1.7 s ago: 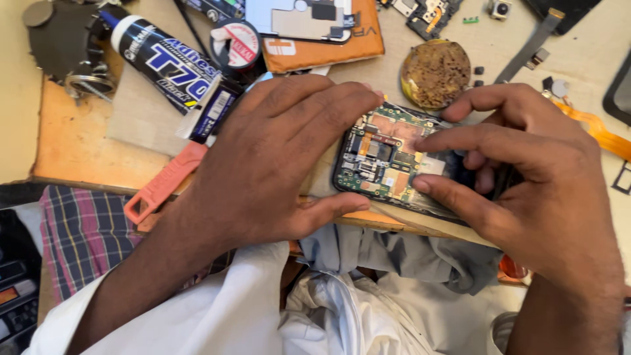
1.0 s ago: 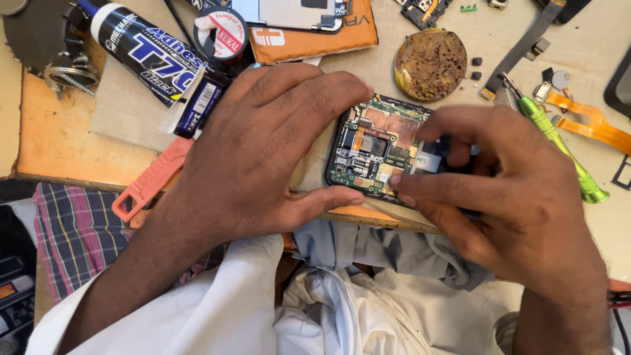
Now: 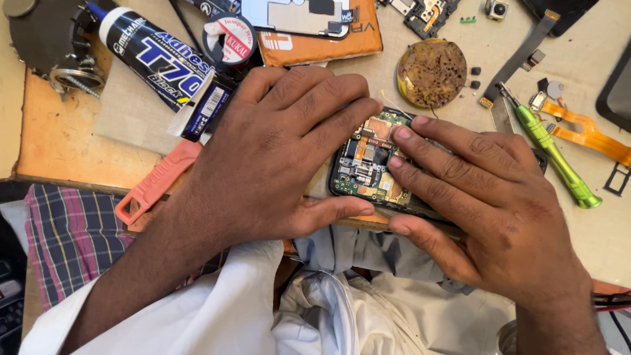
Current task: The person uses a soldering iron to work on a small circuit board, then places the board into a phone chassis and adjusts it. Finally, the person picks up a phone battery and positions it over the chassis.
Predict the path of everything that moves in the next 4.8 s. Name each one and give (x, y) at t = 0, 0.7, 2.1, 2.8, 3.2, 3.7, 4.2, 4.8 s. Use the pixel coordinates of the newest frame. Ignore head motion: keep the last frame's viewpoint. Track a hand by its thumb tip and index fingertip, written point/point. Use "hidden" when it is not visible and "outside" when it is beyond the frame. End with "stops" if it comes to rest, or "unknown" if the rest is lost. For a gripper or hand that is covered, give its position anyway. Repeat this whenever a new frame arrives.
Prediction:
green circuit board with copper shields: (380, 157) (381, 157) (393, 150) (396, 154) (393, 154) (385, 153) stops
left hand: (370, 216)/(369, 100) (362, 221)/(366, 105) (364, 223)/(379, 75) (359, 219)/(373, 90) (357, 218)/(376, 90) (362, 205)/(382, 93) (363, 199)/(383, 88) (358, 196)/(382, 83)
right hand: (392, 225)/(398, 165) (438, 165)/(411, 141) (480, 192)/(416, 152) (473, 196)/(414, 156) (466, 192)/(408, 153) (450, 184)/(403, 154) (434, 178)/(405, 156) (427, 188)/(404, 146)

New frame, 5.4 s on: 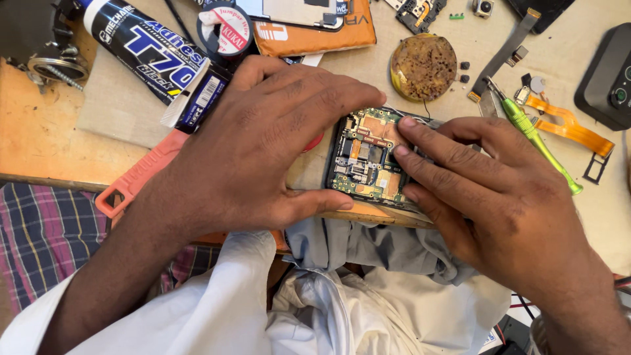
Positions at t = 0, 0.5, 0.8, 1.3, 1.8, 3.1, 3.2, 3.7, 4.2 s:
green circuit board with copper shields: (374, 155) (374, 154) (374, 155) (373, 156) (376, 153) (378, 149) (377, 149) (388, 142) (392, 136)
left hand: (343, 219)/(374, 94) (348, 206)/(377, 86) (344, 206)/(376, 92) (350, 201)/(375, 90) (353, 196)/(380, 88) (347, 199)/(369, 71) (349, 204)/(370, 72) (357, 198)/(351, 104) (357, 204)/(355, 124)
right hand: (409, 189)/(397, 147) (416, 193)/(401, 156) (413, 198)/(398, 159) (402, 211)/(403, 157) (396, 208)/(397, 161) (392, 207)/(390, 174) (383, 211)/(392, 172) (415, 176)/(423, 159) (427, 166)/(439, 156)

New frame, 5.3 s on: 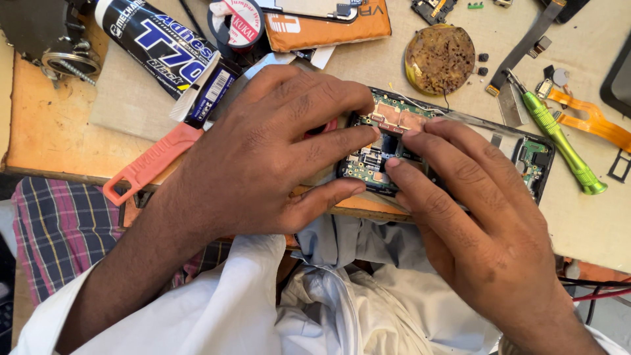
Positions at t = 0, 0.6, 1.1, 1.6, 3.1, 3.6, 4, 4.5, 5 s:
left hand: (351, 200)/(370, 134) (358, 193)/(373, 123) (358, 189)/(376, 122) (359, 185)/(377, 119) (349, 170)/(373, 121) (338, 170)/(373, 118) (339, 160)/(371, 115) (338, 164)/(372, 114) (365, 177)/(364, 121)
right hand: (408, 196)/(394, 164) (401, 185)/(418, 156) (403, 183)/(418, 173) (413, 191)/(439, 159) (417, 206)/(402, 176) (412, 199)/(399, 172) (385, 203)/(380, 174) (384, 199)/(379, 175) (435, 182)/(430, 163)

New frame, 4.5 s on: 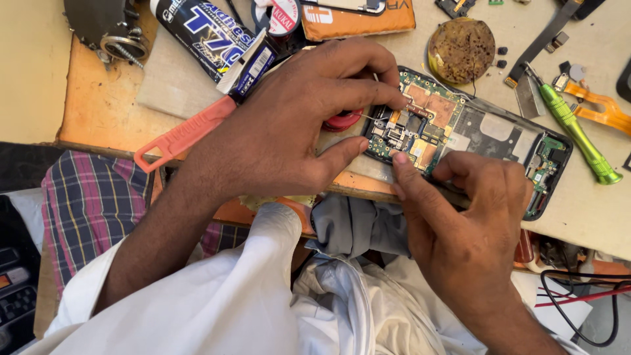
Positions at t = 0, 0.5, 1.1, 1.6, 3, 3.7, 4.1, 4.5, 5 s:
green circuit board with copper shields: (415, 120) (418, 123) (417, 123) (416, 124) (409, 129) (412, 128) (405, 127) (412, 130) (434, 124)
black phone chassis: (465, 141) (465, 139) (465, 141) (465, 141) (464, 145) (463, 144) (461, 147) (457, 151) (465, 155)
left hand: (359, 151)/(395, 102) (385, 163)/(387, 108) (394, 160)/(388, 109) (399, 157)/(392, 105) (390, 165)/(391, 108) (390, 161)/(410, 95) (387, 162)/(409, 98) (386, 166)/(416, 81) (398, 159)/(440, 54)
right hand: (401, 188)/(398, 163) (453, 171)/(449, 151) (453, 174)/(428, 161) (445, 177)/(431, 162) (464, 198)/(431, 156) (420, 207)/(418, 158) (424, 197)/(417, 158) (483, 153)/(508, 103) (500, 129)/(491, 95)

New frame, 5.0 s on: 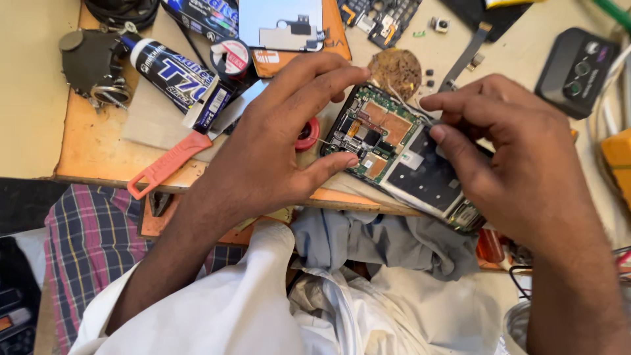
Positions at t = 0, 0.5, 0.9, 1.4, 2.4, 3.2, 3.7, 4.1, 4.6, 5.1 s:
green circuit board with copper shields: (374, 133) (400, 84) (371, 76) (373, 98) (426, 80) (414, 93) (398, 106) (390, 89) (395, 92) (406, 101)
black phone chassis: (414, 159) (408, 131) (378, 129) (373, 146) (410, 134) (400, 154) (392, 162) (392, 155) (400, 160) (391, 161)
left hand: (352, 167)/(364, 75) (344, 127)/(322, 79) (401, 106)/(376, 46) (403, 122)/(394, 103) (387, 95)/(408, 80) (381, 114)/(401, 101) (376, 131)/(393, 93) (366, 90)/(391, 100) (359, 98)/(389, 101) (378, 110)/(399, 86)
right hand: (439, 133)/(427, 105) (454, 123)/(453, 88) (426, 137)/(440, 95) (428, 135)/(428, 114) (470, 120)/(467, 89) (457, 101)/(444, 90) (419, 129)/(408, 112) (423, 102)/(404, 111) (463, 99)/(426, 99) (437, 117)/(410, 111)

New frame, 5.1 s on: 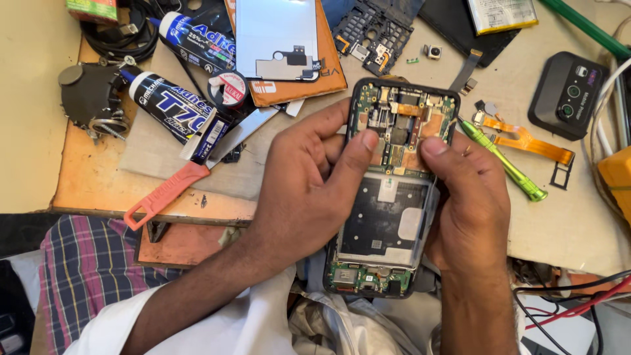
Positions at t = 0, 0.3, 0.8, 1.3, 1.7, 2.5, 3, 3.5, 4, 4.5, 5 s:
green circuit board with copper shields: (402, 129) (402, 133) (405, 140) (404, 145) (407, 138) (404, 158) (394, 134) (397, 137) (400, 140) (397, 145) (404, 141)
black phone chassis: (389, 185) (388, 188) (395, 195) (395, 195) (398, 192) (390, 200) (387, 186) (386, 186) (386, 187) (386, 193) (393, 190)
left hand: (374, 137)/(395, 112) (370, 141)/(392, 118) (344, 122)/(382, 109) (365, 130)/(384, 124) (376, 168)/(390, 109) (371, 180)/(388, 130) (373, 167)/(376, 110) (369, 162)/(380, 112) (372, 159)/(381, 120) (365, 147)/(383, 141) (362, 166)/(385, 116)
right hand: (433, 141)/(407, 134) (433, 149)/(404, 133) (444, 153)/(408, 133) (438, 151)/(410, 134) (444, 150)/(417, 132) (457, 147)/(432, 138) (415, 164)/(401, 136) (423, 167)/(407, 138) (428, 160)/(409, 134) (436, 152)/(411, 137) (445, 146)/(417, 130)

